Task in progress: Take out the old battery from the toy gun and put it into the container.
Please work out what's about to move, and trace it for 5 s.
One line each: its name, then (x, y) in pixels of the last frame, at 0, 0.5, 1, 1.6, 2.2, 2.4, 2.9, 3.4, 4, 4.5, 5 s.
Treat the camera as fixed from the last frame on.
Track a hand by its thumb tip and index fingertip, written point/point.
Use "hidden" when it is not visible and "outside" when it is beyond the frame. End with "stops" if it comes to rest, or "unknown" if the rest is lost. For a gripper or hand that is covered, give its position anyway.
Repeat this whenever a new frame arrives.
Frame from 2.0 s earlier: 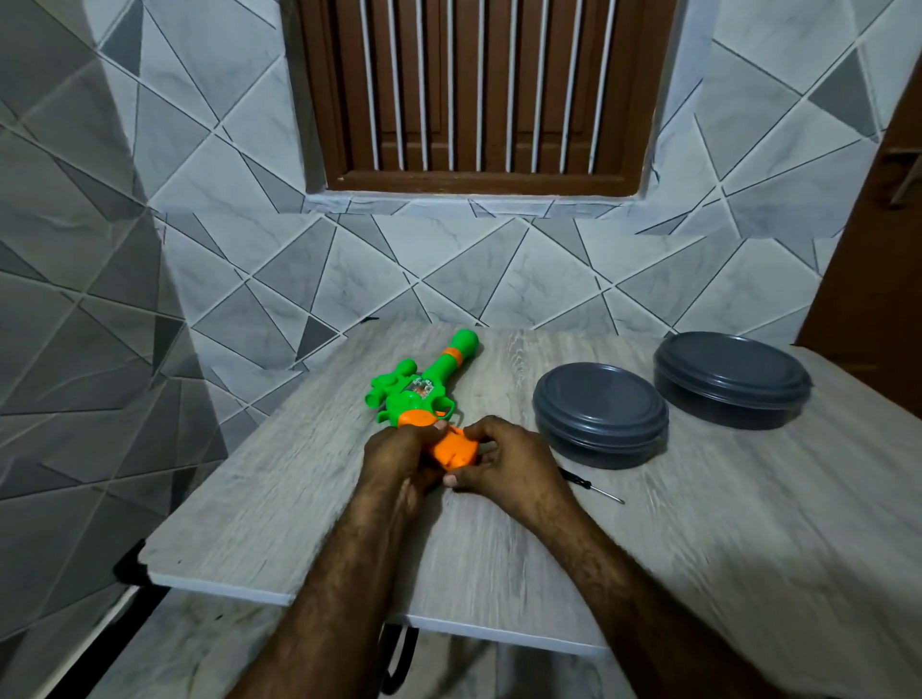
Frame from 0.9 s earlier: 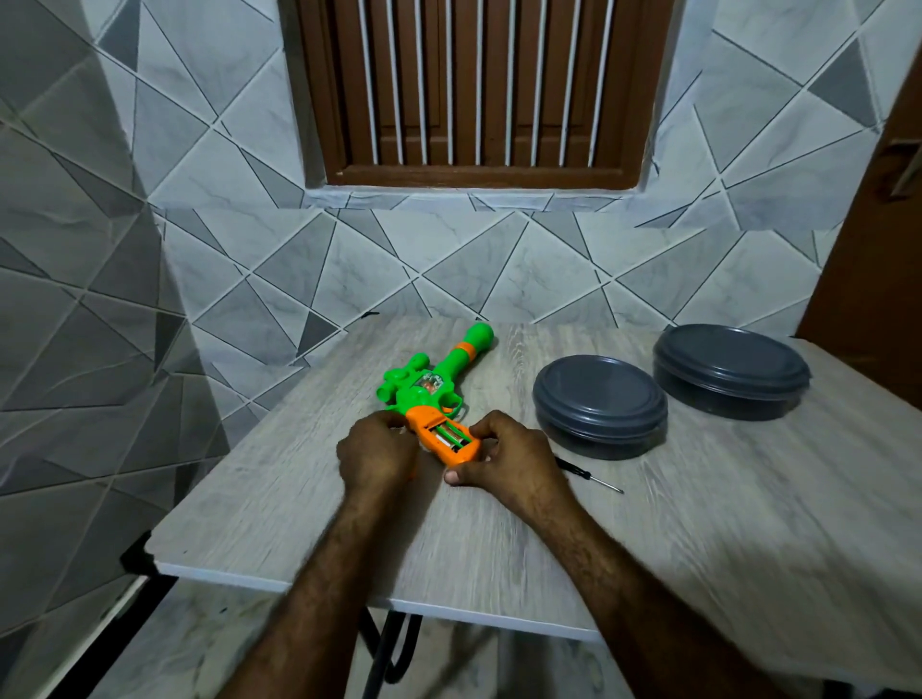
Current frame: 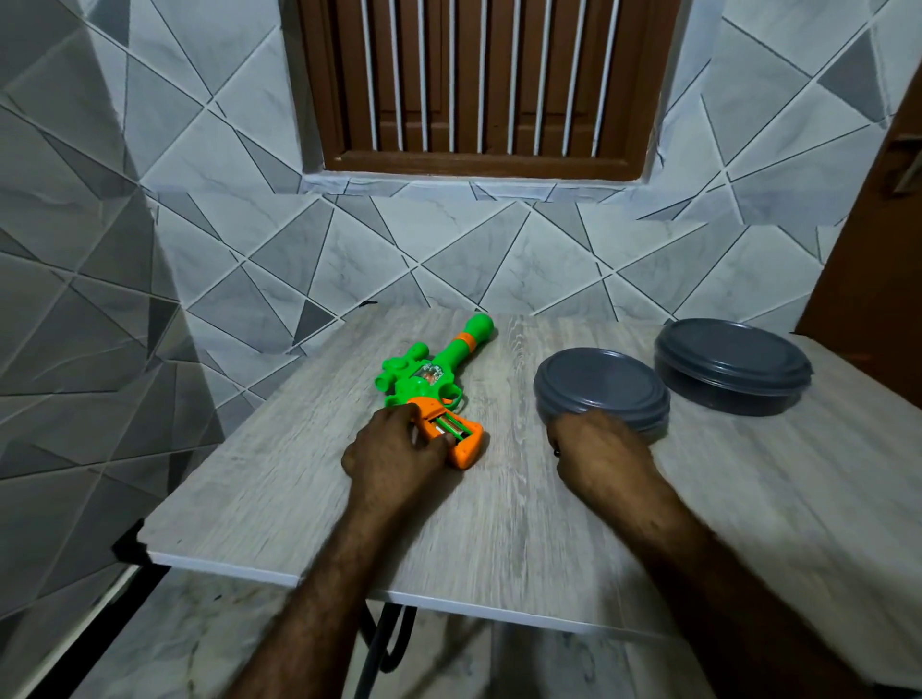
small black screwdriver: (558, 453) (468, 389) (447, 389) (450, 390) (450, 392) (450, 395) (449, 398) (447, 376) (451, 383) (450, 382) (446, 395)
left hand: (446, 427)/(416, 403) (470, 441)/(423, 403) (474, 450)/(422, 403) (470, 449)/(421, 395) (471, 447)/(420, 394) (470, 446)/(419, 395) (477, 445)/(435, 416) (477, 432)/(423, 391) stops
right hand: (566, 447)/(555, 445) (467, 379)/(469, 373) (451, 390)/(449, 374) (460, 396)/(450, 383) (460, 395)/(450, 383) (460, 399)/(449, 386) (461, 410)/(448, 399) (451, 380)/(439, 367) (462, 390)/(449, 380) (454, 388)/(446, 382) (465, 401)/(446, 391)

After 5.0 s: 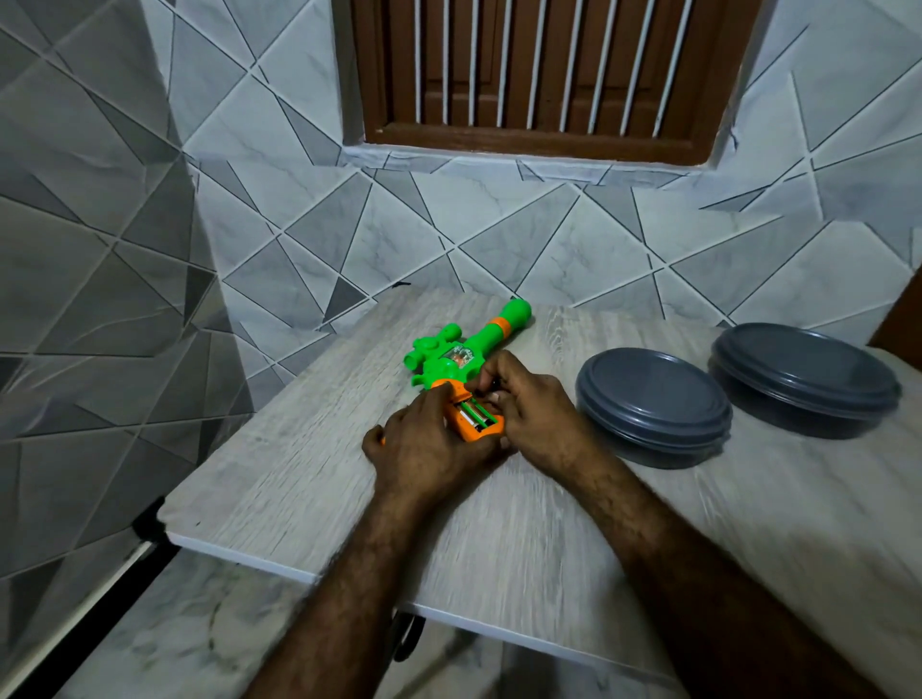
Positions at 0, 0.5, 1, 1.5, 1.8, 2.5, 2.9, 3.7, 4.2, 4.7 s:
small black screwdriver: (483, 392) (470, 372) (509, 391) (496, 374) (498, 385) (501, 387) (512, 401) (527, 381) (542, 365) (525, 363)
left hand: (512, 428)/(456, 387) (514, 433)/(460, 395) (513, 432)/(458, 382) (512, 433)/(465, 384) (511, 433)/(466, 385) (517, 430)/(471, 389) (510, 428)/(472, 393) (512, 423)/(474, 391) (464, 399)/(468, 382) (473, 421)/(469, 387)
right hand: (502, 398)/(483, 388) (472, 374)/(458, 362) (508, 383)/(496, 377) (483, 380)/(484, 369) (492, 391)/(490, 377) (500, 384)/(495, 375) (503, 415)/(509, 393) (510, 391)/(517, 370) (533, 370)/(522, 353) (479, 397)/(494, 371)

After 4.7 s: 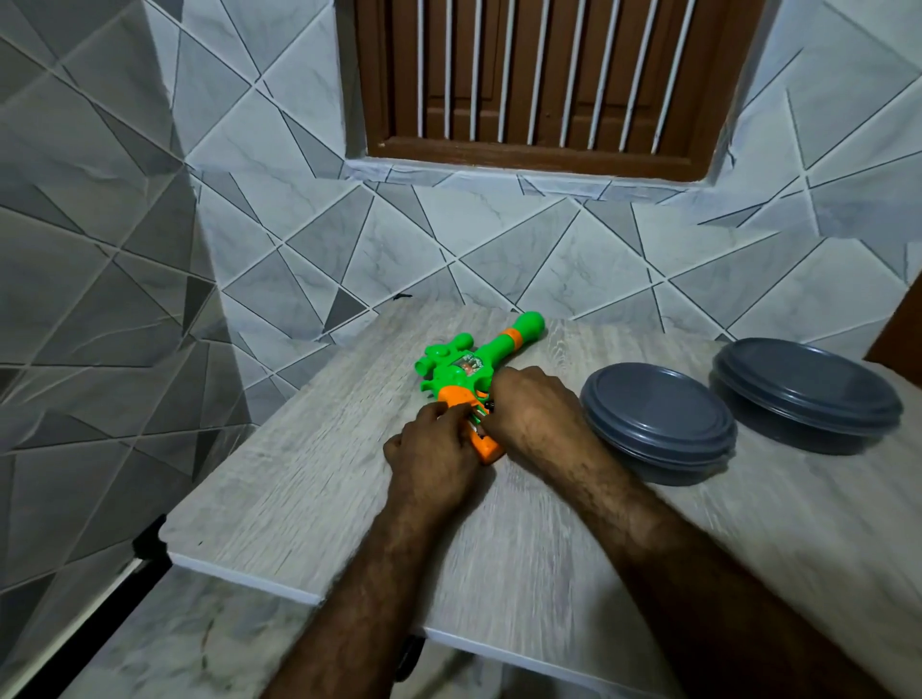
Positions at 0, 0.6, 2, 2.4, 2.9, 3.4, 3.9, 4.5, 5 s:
small black screwdriver: (530, 379) (510, 377) (518, 395) (521, 408) (525, 393) (526, 396) (532, 396) (528, 390) (488, 376)
AA battery: (478, 422) (483, 419) (490, 412) hidden hidden hidden (487, 415) (435, 357) (428, 395)
left hand: (479, 437)/(474, 401) (469, 424)/(471, 401) (498, 419)/(499, 401) (498, 418)/(500, 401) (490, 416)/(501, 399) (493, 418)/(499, 401) (492, 413)/(496, 398) (442, 352)/(441, 352) (445, 394)/(447, 378)
right hand: (485, 412)/(499, 385) (499, 385)/(508, 396) (505, 397)/(509, 390) (513, 391)/(523, 394) (507, 398)/(513, 396) (509, 384)/(521, 389) (511, 389)/(520, 399) (526, 378)/(538, 371) (482, 378)/(477, 362)

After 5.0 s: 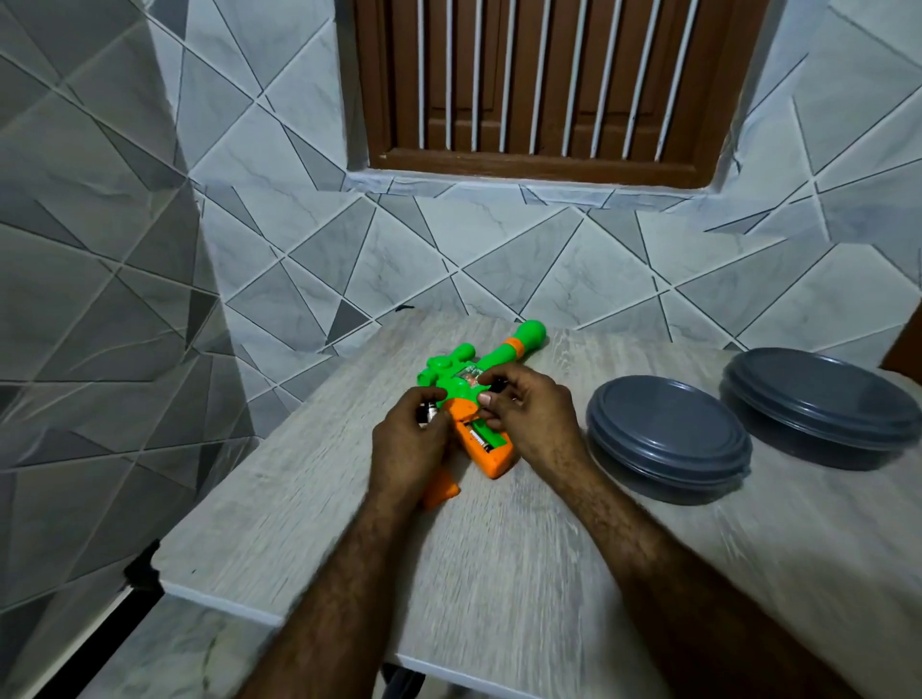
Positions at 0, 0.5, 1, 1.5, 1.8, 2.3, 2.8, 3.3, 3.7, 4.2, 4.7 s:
green and orange toy gun: (470, 380) (469, 380) (463, 380) (473, 389) (470, 388) (467, 388) (467, 389) (480, 393) (496, 401) stops
small black screwdriver: (491, 392) (483, 403) (476, 389) (472, 400) (474, 399) (473, 401) (474, 397) (492, 400) (514, 383) (509, 347) (540, 407)
AA battery: (429, 412) (437, 417) (441, 420) hidden hidden hidden (438, 425) (444, 427) (448, 428) (473, 444) (460, 485)
AA battery: (484, 435) (484, 435) (484, 435) (484, 435) (484, 435) (484, 435) (484, 435) (484, 435) (541, 474) (510, 430) hidden
left hand: (447, 411)/(449, 394) (458, 423)/(452, 393) (464, 423)/(455, 389) (442, 426)/(457, 395) (447, 425)/(461, 401) (454, 418)/(461, 401) (459, 421)/(462, 405) (476, 424)/(472, 408) (477, 424)/(471, 407) (474, 392)/(497, 397) (468, 421)/(473, 442)
right hand: (485, 394)/(479, 377) (478, 406)/(468, 396) (472, 391)/(451, 369) (466, 400)/(456, 386) (472, 410)/(460, 392) (470, 403)/(452, 387) (472, 396)/(452, 373) (489, 391)/(472, 373) (505, 382)/(491, 368) (507, 346)/(497, 330) (541, 420)/(523, 413)

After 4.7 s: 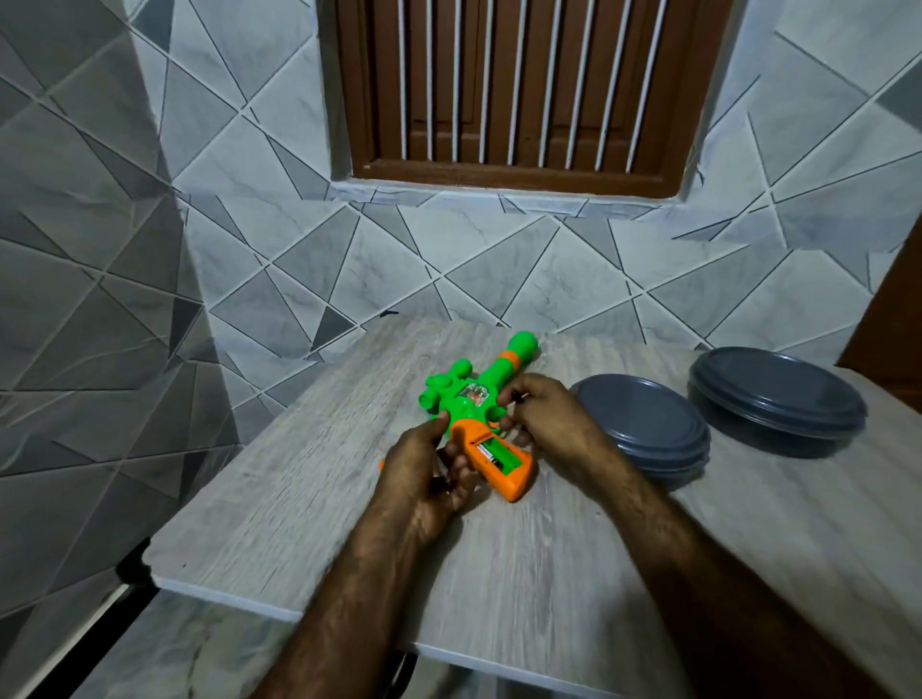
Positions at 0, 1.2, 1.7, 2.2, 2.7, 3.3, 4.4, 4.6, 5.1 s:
small black screwdriver: (516, 404) (503, 437) (513, 419) (512, 442) (513, 442) (508, 410) (498, 433) (494, 420) (501, 412)
left hand: (448, 418)/(452, 437) (469, 438)/(466, 460) (481, 437)/(465, 443) (469, 439)/(463, 443) (466, 433)/(458, 436) (465, 434)/(461, 441) (464, 437)/(467, 445) (467, 438)/(467, 445) (466, 445)/(463, 440)
right hand: (516, 416)/(499, 409) (501, 456)/(500, 460) (507, 417)/(501, 413) (495, 499)/(480, 406) (495, 515)/(477, 400) (508, 412)/(486, 396) (502, 432)/(496, 426) (493, 412)/(485, 405) (493, 401)/(485, 399)

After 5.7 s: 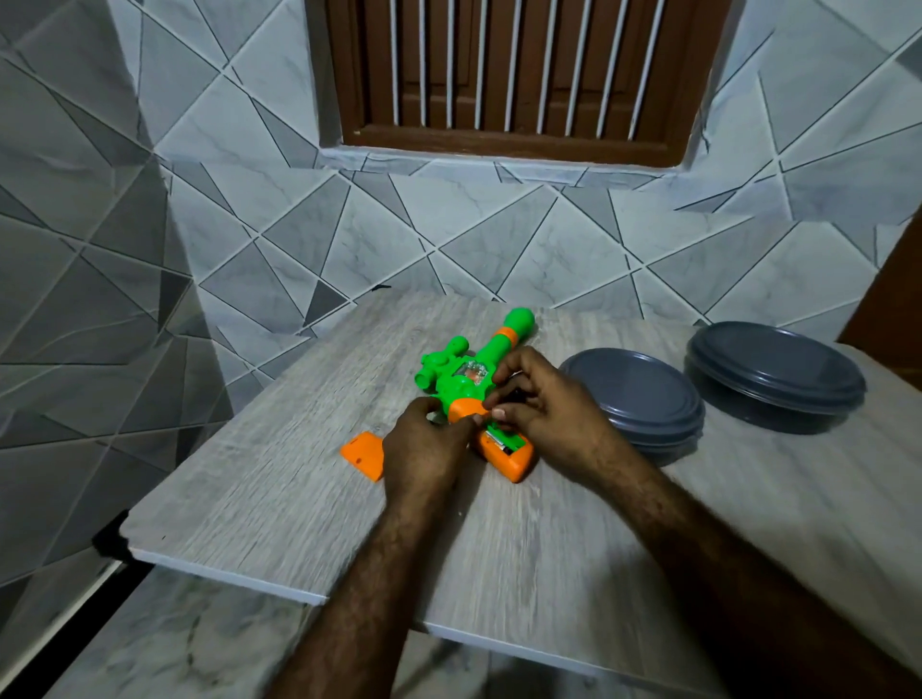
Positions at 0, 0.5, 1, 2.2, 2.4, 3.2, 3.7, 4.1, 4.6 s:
green and orange toy gun: (474, 379) (471, 376) (472, 378) (473, 379) (475, 378) (478, 380) (447, 380) stops
small black screwdriver: (501, 404) (484, 394) (491, 396) (506, 380) (522, 368) (513, 415) (477, 415) (504, 409) (531, 444)
AA battery: hidden hidden hidden hidden hidden hidden (411, 450) (428, 446) (472, 450)
AA battery: hidden hidden hidden hidden hidden hidden (413, 433) (438, 457) (482, 461)
AA battery: (500, 440) (500, 440) (500, 440) (503, 434) (512, 435) (470, 418) (423, 433) (444, 441) (504, 448)
left hand: (479, 406)/(443, 394) (475, 409)/(441, 387) (468, 412)/(447, 388) (472, 419)/(453, 396) (485, 432)/(494, 417) (451, 399)/(455, 413) (412, 416)/(428, 407) (444, 412)/(451, 401) (489, 420)/(493, 398)
right hand: (495, 410)/(494, 383) (477, 413)/(471, 386) (488, 407)/(482, 388) (499, 383)/(488, 373) (512, 386)/(504, 374) (475, 437)/(495, 410) (456, 457)/(468, 411) (483, 419)/(483, 398) (537, 445)/(540, 423)

